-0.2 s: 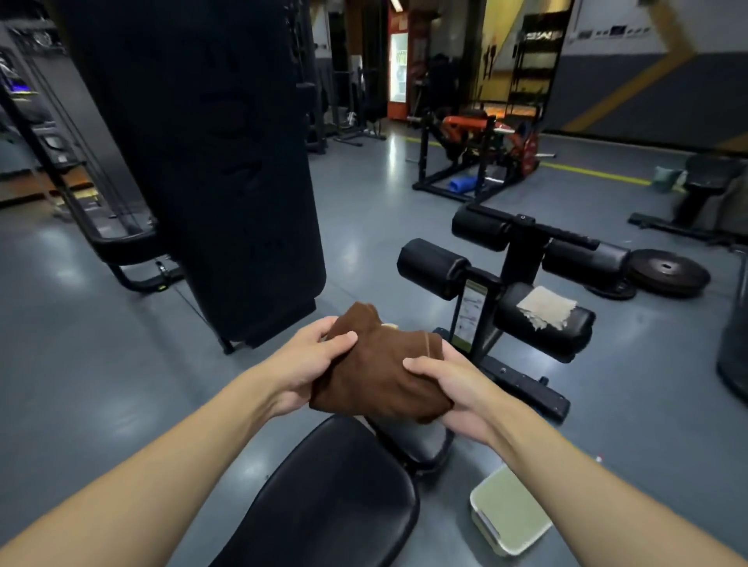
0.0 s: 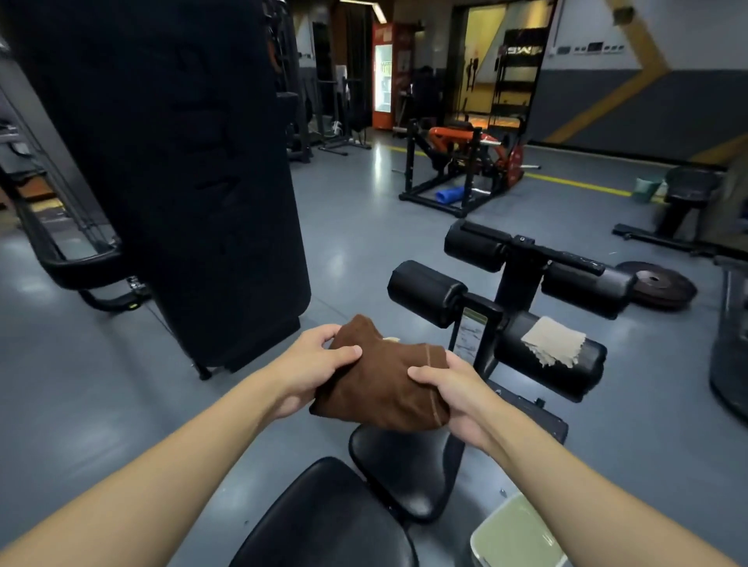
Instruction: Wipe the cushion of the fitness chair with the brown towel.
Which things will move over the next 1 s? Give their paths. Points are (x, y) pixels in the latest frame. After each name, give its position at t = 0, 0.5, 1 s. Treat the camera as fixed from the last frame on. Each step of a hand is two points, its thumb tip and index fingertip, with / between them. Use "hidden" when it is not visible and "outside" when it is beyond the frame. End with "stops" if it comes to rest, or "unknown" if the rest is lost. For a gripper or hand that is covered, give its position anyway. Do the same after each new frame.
brown towel: (381, 378) (418, 271) (430, 270)
left hand: (360, 350)/(363, 341) (408, 249)/(408, 241) (423, 283)/(423, 268)
right hand: (408, 374)/(406, 353) (433, 265)/(436, 260) (434, 280)/(435, 276)

